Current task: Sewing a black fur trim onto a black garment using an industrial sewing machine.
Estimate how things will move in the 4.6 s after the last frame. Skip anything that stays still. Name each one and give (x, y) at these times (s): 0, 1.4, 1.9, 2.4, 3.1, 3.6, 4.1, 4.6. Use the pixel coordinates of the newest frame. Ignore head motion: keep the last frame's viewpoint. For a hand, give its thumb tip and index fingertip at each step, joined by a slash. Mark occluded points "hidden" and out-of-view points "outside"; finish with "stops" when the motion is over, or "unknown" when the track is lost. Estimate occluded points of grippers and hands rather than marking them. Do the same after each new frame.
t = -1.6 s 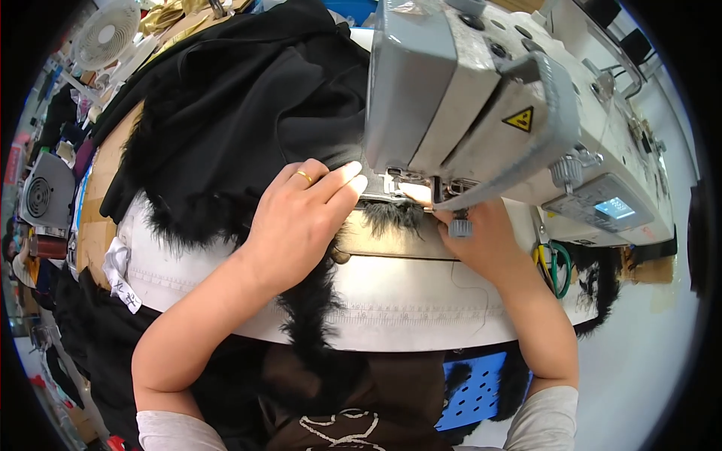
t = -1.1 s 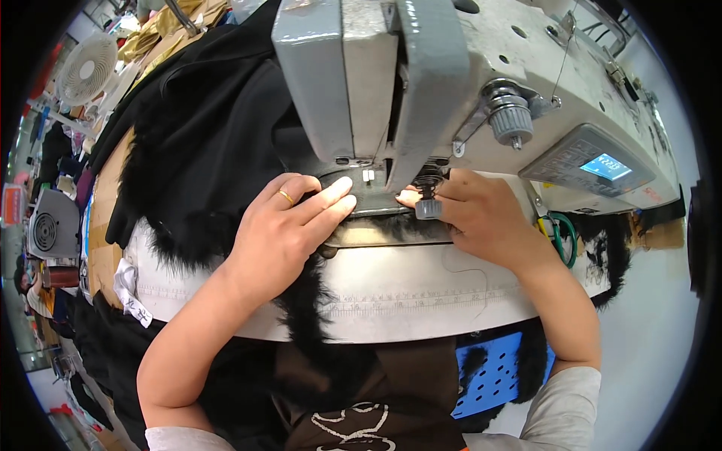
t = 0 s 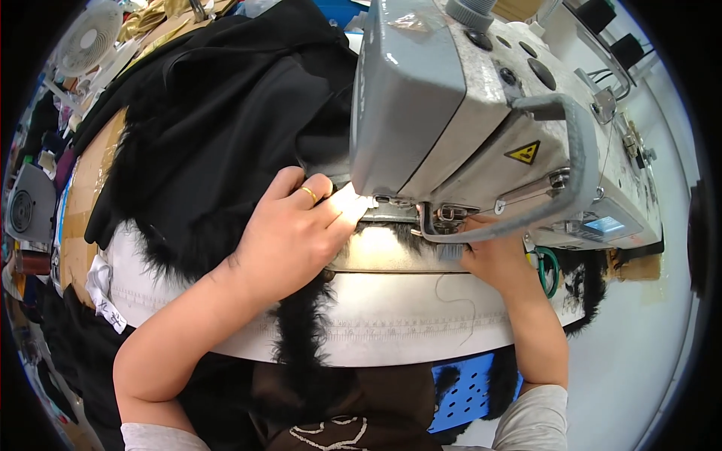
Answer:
black garment: (231, 118) (221, 123) (239, 105) (251, 97) (248, 101) (228, 109) (232, 114) (257, 93)
black fur trim strip: (301, 321) (273, 333) (264, 315) (265, 311) (265, 338) (240, 327) (240, 325) (240, 316)
left hand: (333, 229)/(338, 221) (312, 239)/(346, 219) (305, 228)/(347, 212) (305, 223)/(349, 207) (320, 243)/(350, 210) (298, 239)/(335, 212) (306, 237)/(349, 212) (304, 228)/(348, 208)
right hand: (459, 242)/(440, 220) (450, 243)/(419, 217) (454, 252)/(442, 234) (452, 253)/(437, 230) (427, 233)/(420, 221) (443, 242)/(428, 228) (451, 238)/(434, 216) (456, 254)/(457, 239)

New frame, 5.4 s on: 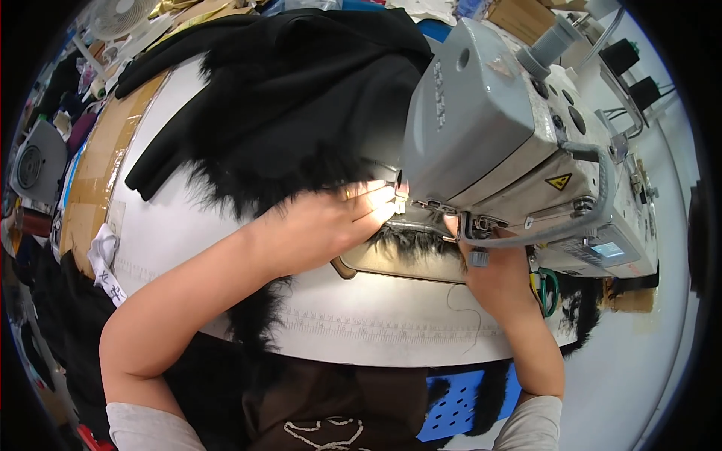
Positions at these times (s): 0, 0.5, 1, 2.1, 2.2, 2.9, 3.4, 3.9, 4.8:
black garment: (310, 96) (308, 103) (290, 99) (312, 95) (310, 98) (306, 78) (299, 78) (286, 93) (288, 86)
black fur trim strip: (255, 316) (253, 324) (256, 314) (255, 315) (255, 320) (256, 269) (253, 289) (257, 315) (256, 314)
left hand: (350, 229)/(378, 210) (334, 249)/(363, 224) (334, 244)/(373, 217) (342, 229)/(364, 213) (346, 230)/(372, 211) (287, 174)/(278, 116) (325, 217)/(345, 205) (333, 234)/(355, 215) (346, 237)/(359, 230)
right hand: (465, 250)/(448, 226) (446, 250)/(433, 236) (467, 251)/(446, 227) (474, 246)/(464, 237) (467, 242)/(461, 235) (440, 247)/(441, 246) (427, 247)/(427, 238) (448, 249)/(438, 235) (467, 260)/(453, 239)

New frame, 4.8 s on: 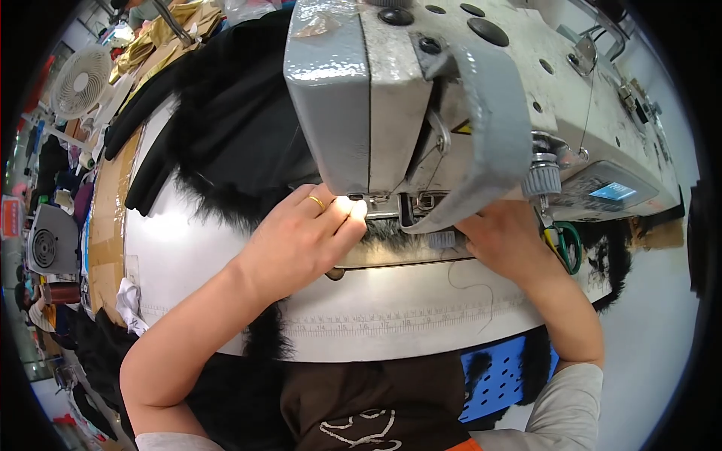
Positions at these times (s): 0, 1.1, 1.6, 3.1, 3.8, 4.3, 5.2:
black garment: (237, 113) (266, 99) (243, 120) (267, 107) (268, 99) (251, 113) (255, 103)
black fur trim strip: (265, 329) (267, 326) (264, 325) (273, 306) (281, 310) (276, 312) (256, 323)
left hand: (334, 238)/(344, 228) (342, 227)/(345, 217) (312, 252)/(340, 222) (316, 221)/(352, 202) (325, 219)/(352, 197) (323, 229)/(340, 211) (331, 231)/(353, 210)
right hand: (471, 230)/(448, 212) (437, 222)/(429, 209) (444, 234)/(432, 220) (473, 232)/(472, 227) (439, 221)/(426, 198) (437, 237)/(421, 226) (472, 238)/(436, 213)

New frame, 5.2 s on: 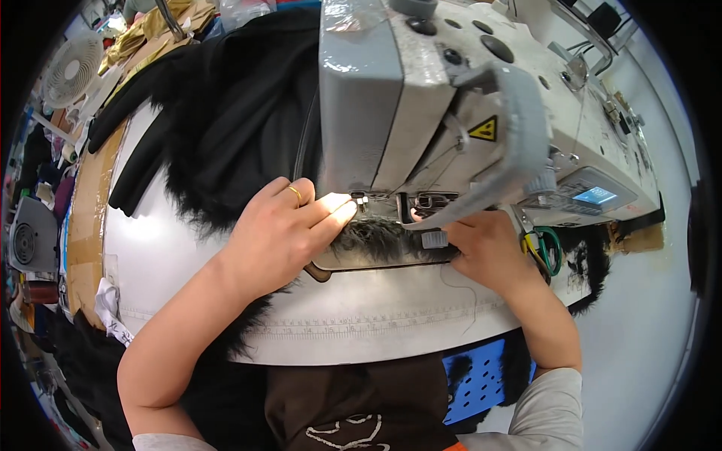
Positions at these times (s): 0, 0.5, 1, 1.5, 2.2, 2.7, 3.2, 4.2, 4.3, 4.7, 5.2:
black garment: (248, 101) (258, 108) (262, 106) (270, 107) (267, 111) (294, 100) (300, 99) (251, 103) (255, 105) (241, 118) (236, 118)
black fur trim strip: (243, 327) (233, 328) (233, 326) (238, 339) (265, 298) (280, 272) (302, 259) (237, 286) (250, 271) (347, 251) (351, 250)
left hand: (318, 234)/(341, 214) (319, 234)/(347, 211) (321, 228)/(344, 211) (327, 226)/(335, 217) (282, 231)/(280, 213) (304, 163)/(306, 153) (287, 160)/(286, 151) (240, 229)/(233, 221) (254, 243)/(247, 232) (289, 242)/(319, 216) (291, 246)/(318, 220)
right hand: (456, 242)/(421, 217) (455, 244)/(442, 230) (464, 240)/(440, 221) (467, 244)/(461, 233) (422, 233)/(396, 210) (422, 257)/(406, 240) (417, 257)/(394, 235) (404, 260)/(394, 229) (406, 251)/(387, 221) (408, 248)/(384, 230) (412, 243)/(406, 229)

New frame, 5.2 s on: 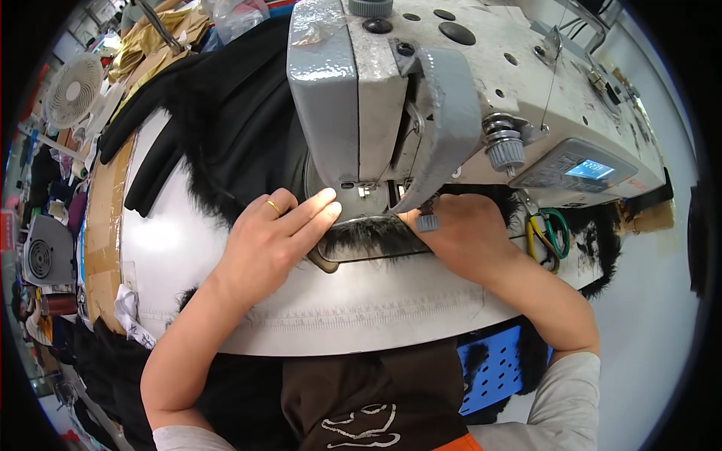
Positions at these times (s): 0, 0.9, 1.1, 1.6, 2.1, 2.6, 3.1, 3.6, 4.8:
black garment: (243, 118) (235, 120) (240, 121) (257, 111) (265, 104) (270, 104) (264, 121) (241, 129) (253, 109)
black fur trim strip: (363, 238) (368, 239) (371, 242) (375, 234) (377, 226) (202, 281) (194, 289) (192, 292) (209, 273)
left hand: (305, 237)/(330, 210) (321, 237)/(341, 213) (320, 241)/(340, 217) (320, 234)/(344, 210) (321, 229)/(344, 205) (324, 224)/(348, 199) (323, 240)/(340, 211) (315, 237)/(330, 211) (328, 234)/(347, 210)
right hand: (424, 227)/(416, 214) (417, 230)/(411, 215) (430, 235)/(414, 216) (446, 224)/(425, 202) (453, 228)/(439, 213) (448, 221)/(439, 211) (438, 230)/(427, 217) (431, 225)/(408, 211) (477, 227)/(452, 196)

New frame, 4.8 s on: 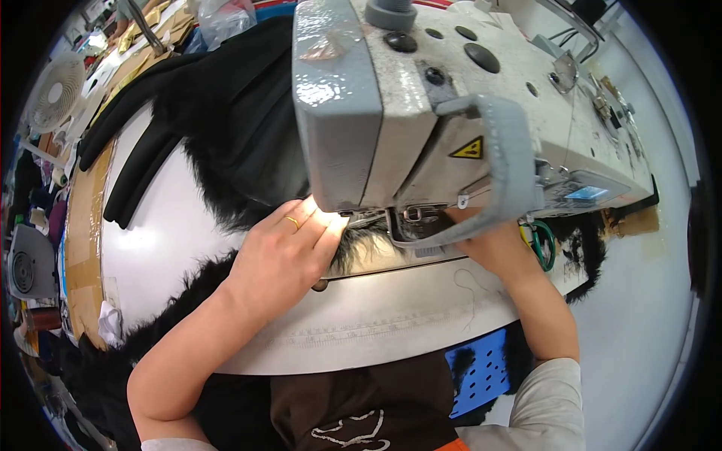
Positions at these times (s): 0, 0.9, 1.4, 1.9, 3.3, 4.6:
black garment: (237, 118) (229, 118) (237, 137) (241, 128) (263, 127) (262, 118)
black fur trim strip: (194, 291) (199, 286) (172, 293) (179, 295) (169, 304) (173, 305)
left hand: (315, 249)/(334, 224) (316, 235)/(333, 220) (301, 252)/(322, 232) (309, 245)/(331, 222) (302, 246)/(321, 226) (317, 238)/(333, 222)
right hand: (463, 237)/(439, 207) (400, 242)/(391, 223) (409, 249)/(386, 232) (430, 228)/(406, 218) (421, 239)/(391, 227) (445, 234)/(436, 221)

